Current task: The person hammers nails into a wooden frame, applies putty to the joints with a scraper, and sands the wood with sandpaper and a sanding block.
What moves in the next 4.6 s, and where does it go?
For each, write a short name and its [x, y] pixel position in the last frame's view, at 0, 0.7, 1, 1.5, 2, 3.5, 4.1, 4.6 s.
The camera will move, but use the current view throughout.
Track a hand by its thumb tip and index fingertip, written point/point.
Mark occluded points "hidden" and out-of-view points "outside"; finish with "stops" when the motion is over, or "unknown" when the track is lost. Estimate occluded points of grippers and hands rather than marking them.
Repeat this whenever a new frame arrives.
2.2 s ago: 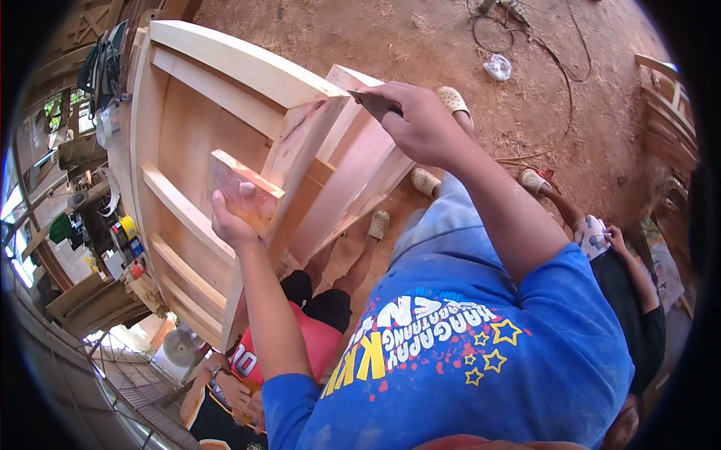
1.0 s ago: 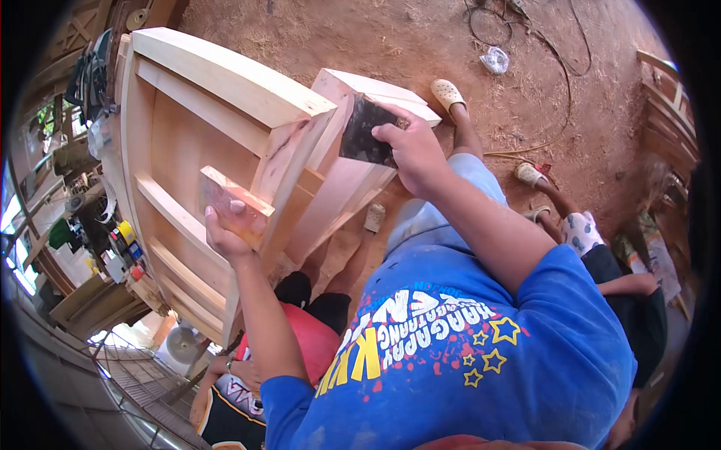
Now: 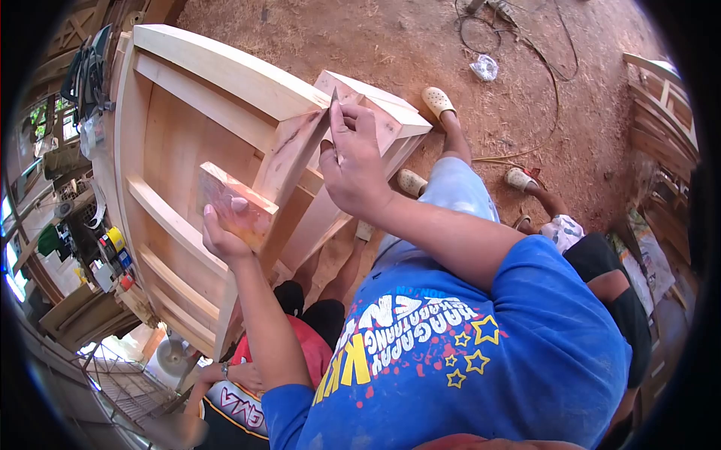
dark metal putty scraper: [336, 115] [386, 90] [371, 94] [346, 89] [394, 80] [387, 97] [364, 114] outside
left hand: [204, 210]/[216, 195] [202, 219]/[216, 198] [205, 222]/[218, 207] [202, 215]/[221, 214] [203, 212]/[222, 207] [204, 211]/[225, 218] [200, 214]/[213, 211] [201, 217]/[222, 220]
right hand: [331, 147]/[332, 100] [395, 81]/[369, 76] [368, 87]/[346, 92] [353, 79]/[322, 90] [412, 82]/[377, 66] [392, 63]/[363, 79] [389, 87]/[346, 82] outside

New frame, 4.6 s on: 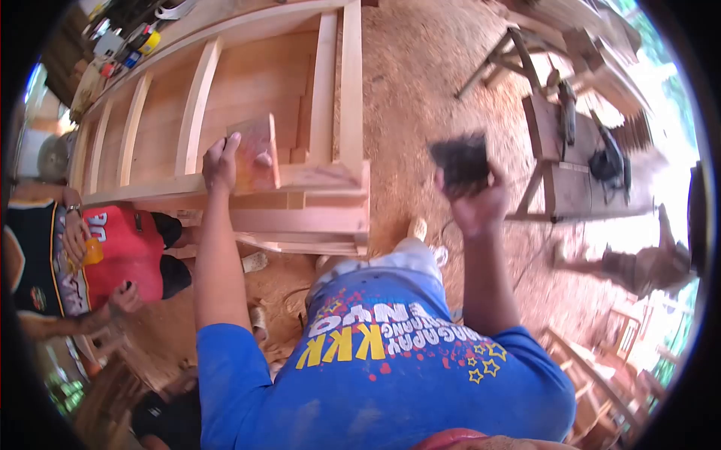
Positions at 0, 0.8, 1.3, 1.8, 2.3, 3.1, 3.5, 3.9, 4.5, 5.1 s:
dark metal putty scraper: [462, 163] [474, 58] outside outside outside outside outside [361, 5] [361, 0] [374, 4]
small wooden block with putty: [254, 155] [248, 153] [267, 95] [302, 51] [312, 52] [311, 49] [310, 52] [310, 51] stops
left hand: [235, 134]/[234, 150] [220, 135]/[222, 149] [233, 85]/[239, 89] [277, 41]/[284, 47] [285, 40]/[290, 52] [285, 34]/[289, 50] [286, 36]/[288, 53] [286, 34]/[287, 53] [286, 34]/[288, 53] [286, 35]/[292, 48]
right hand: [493, 162]/[474, 141] [488, 50]/[469, 46] outside outside outside [390, 0]/outside outside [370, 3]/[358, 7] outside/[358, 4] outside/[372, 5]

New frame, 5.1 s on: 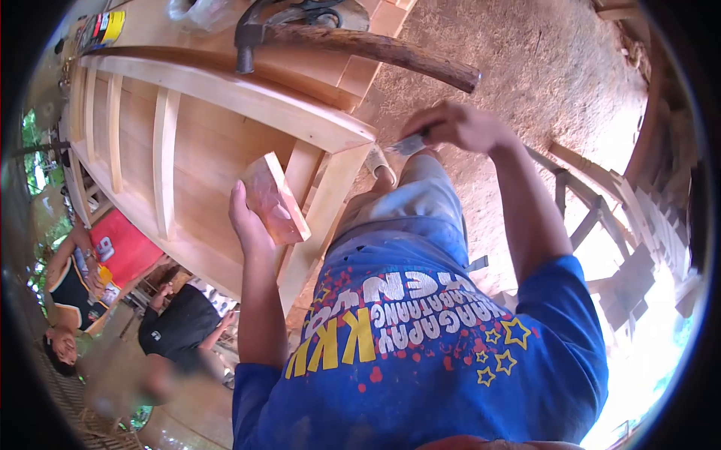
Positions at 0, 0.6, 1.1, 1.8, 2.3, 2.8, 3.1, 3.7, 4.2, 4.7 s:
dark metal putty scraper: [409, 143] [343, 160] [348, 149] [318, 178] outside outside outside [126, 368] [214, 329] [207, 316]
small wooden block with putty: [276, 200] [267, 206] [270, 200] [270, 200] [229, 172] [256, 33] [226, 74] [162, 263] [182, 304] [189, 306]
left hand: [236, 183]/[255, 173] [230, 195]/[245, 186] [231, 194]/[246, 183] [227, 197]/[240, 184] [194, 178]/[200, 162] [190, 59]/[235, 20] [153, 93]/[201, 35] [141, 277]/[139, 237] [162, 315]/[161, 285] [173, 316]/[169, 291]
right hand: [431, 144]/[406, 137] [364, 165]/[348, 155] [371, 158]/[351, 143] [326, 181]/[316, 165] outside outside unknown

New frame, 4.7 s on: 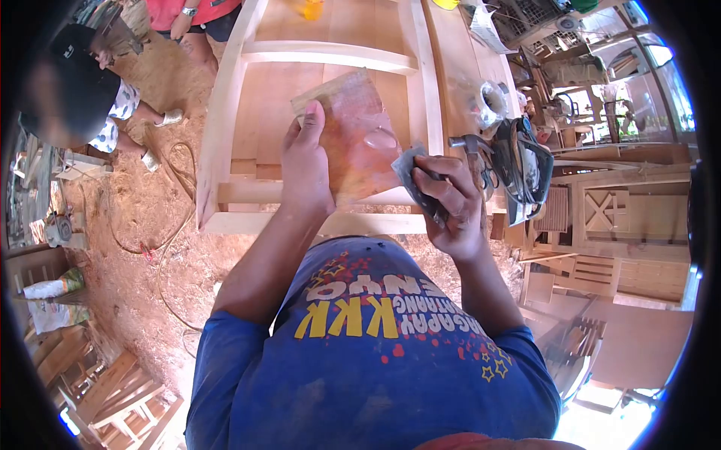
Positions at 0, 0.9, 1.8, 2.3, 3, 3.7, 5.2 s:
dark metal putty scraper: [417, 183] [486, 113] [454, 164] [487, 206] [503, 193] [484, 181] [484, 183]
small wooden block with putty: [350, 136] [381, 153] [401, 210] [461, 129] [491, 101] [497, 102] [497, 102]
left hand: [310, 102]/[340, 100] [352, 111]/[387, 114] [396, 157]/[425, 173] [453, 88]/[459, 100] [489, 75]/[473, 75] [287, 122]/[281, 123] [336, 195]/[305, 189]
right hand: [420, 193]/[413, 175] [505, 101]/[495, 91] [460, 156]/[456, 147] [493, 202]/[497, 191] [510, 197]/[514, 183] [485, 198]/[498, 184] [447, 219]/[421, 212]

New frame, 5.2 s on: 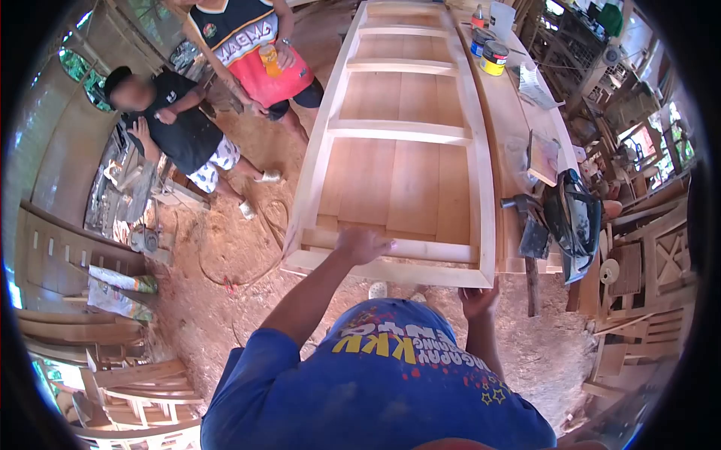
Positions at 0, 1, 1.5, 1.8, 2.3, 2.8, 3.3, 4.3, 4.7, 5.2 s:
long wooden frame with crossbars: [399, 132] [390, 134] [390, 131] [382, 132] [370, 111] [413, 157] [488, 108] [489, 122] [541, 216] [585, 171]
left hand: [395, 247]/[373, 242] [285, 237]/[294, 233] [295, 223]/[315, 232] [278, 225]/[298, 235] [199, 220]/[224, 227] [333, 260]/[334, 256] [480, 251]/[460, 256] [431, 200]/[430, 196] [662, 174]/[654, 163] [644, 197]/[630, 152]
right hand: [500, 277]/[477, 272] [434, 258]/[444, 237] [392, 284]/[401, 259] [371, 290]/[384, 268] [341, 321]/[368, 297] [416, 349]/[461, 308] [554, 379]/[565, 327] [559, 378]/[575, 328] [557, 378]/[557, 327] [569, 268]/[568, 268]

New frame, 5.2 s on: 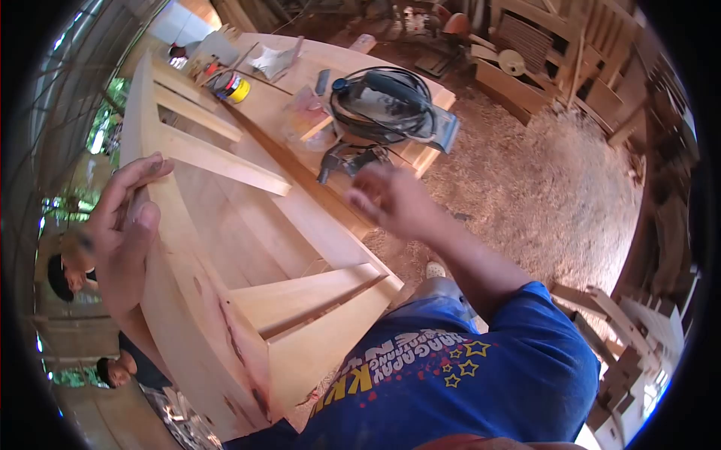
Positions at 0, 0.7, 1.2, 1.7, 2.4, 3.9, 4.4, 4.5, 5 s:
dark metal putty scraper: [366, 165] [386, 175] [489, 210] [468, 190] [481, 167] [256, 365] [279, 388] [267, 421] [208, 412]
small wooden block with putty: [309, 117] [309, 117] [309, 117] [292, 127] [233, 297] [235, 340] [244, 285] [255, 284] hidden
long wooden frame with crossbars: [220, 169] [215, 165] [215, 165] [215, 165] [240, 188] [250, 312] stops
left hand: [149, 208]/[154, 162] [229, 210]/[234, 209] [302, 129]/[310, 135] [277, 136]/[286, 136] [219, 319]/[220, 298] [220, 350]/[217, 327] [222, 278]/[233, 269] [239, 275]/[249, 269] [216, 261]/[207, 245]
right hand: [348, 200]/[362, 190] [388, 185]/[394, 169] [490, 220]/[499, 211] [466, 203]/[472, 185] [479, 194]/[481, 176] [271, 391]/[249, 378] [275, 403]/[270, 383] outside/[281, 425] [252, 429]/[229, 415]

